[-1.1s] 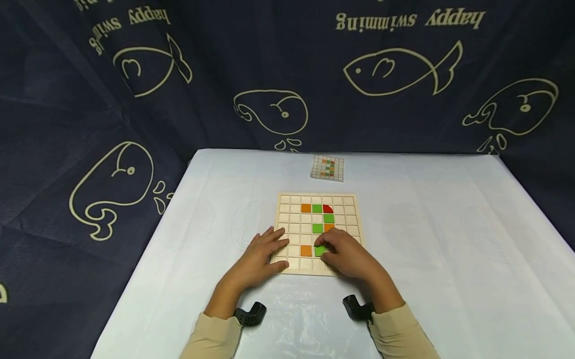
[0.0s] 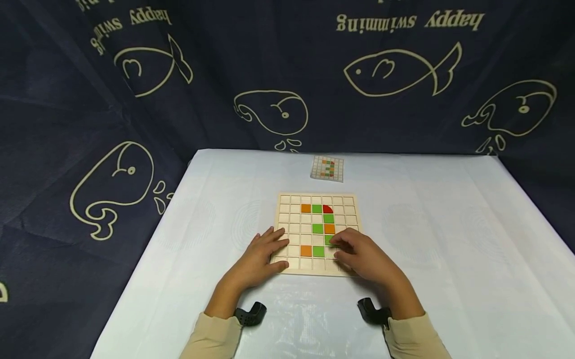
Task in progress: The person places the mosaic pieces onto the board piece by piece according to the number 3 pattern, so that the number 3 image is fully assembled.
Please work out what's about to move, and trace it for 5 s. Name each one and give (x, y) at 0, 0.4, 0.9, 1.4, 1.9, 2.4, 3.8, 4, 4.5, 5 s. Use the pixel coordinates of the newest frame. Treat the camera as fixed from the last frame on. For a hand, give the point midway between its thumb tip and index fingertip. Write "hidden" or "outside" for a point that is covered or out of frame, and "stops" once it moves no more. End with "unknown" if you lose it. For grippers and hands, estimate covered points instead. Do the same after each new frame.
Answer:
red quarter-circle mosaic tile: hidden hidden (384, 278) (383, 280) (382, 277) (384, 272) (381, 265) stops
right hand: (334, 252) (356, 253) (372, 263) (374, 267) (375, 268) (376, 270) (380, 267) stops

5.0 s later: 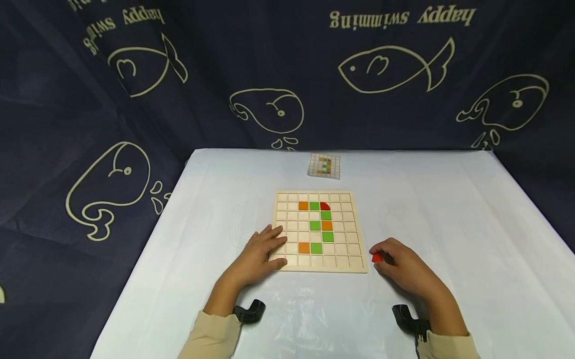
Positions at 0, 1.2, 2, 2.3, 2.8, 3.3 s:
red quarter-circle mosaic tile: (376, 258) (379, 257) (376, 259) (376, 257) (371, 252) (343, 247)
right hand: (375, 261) (375, 260) (377, 262) (375, 261) (369, 254) (342, 250)

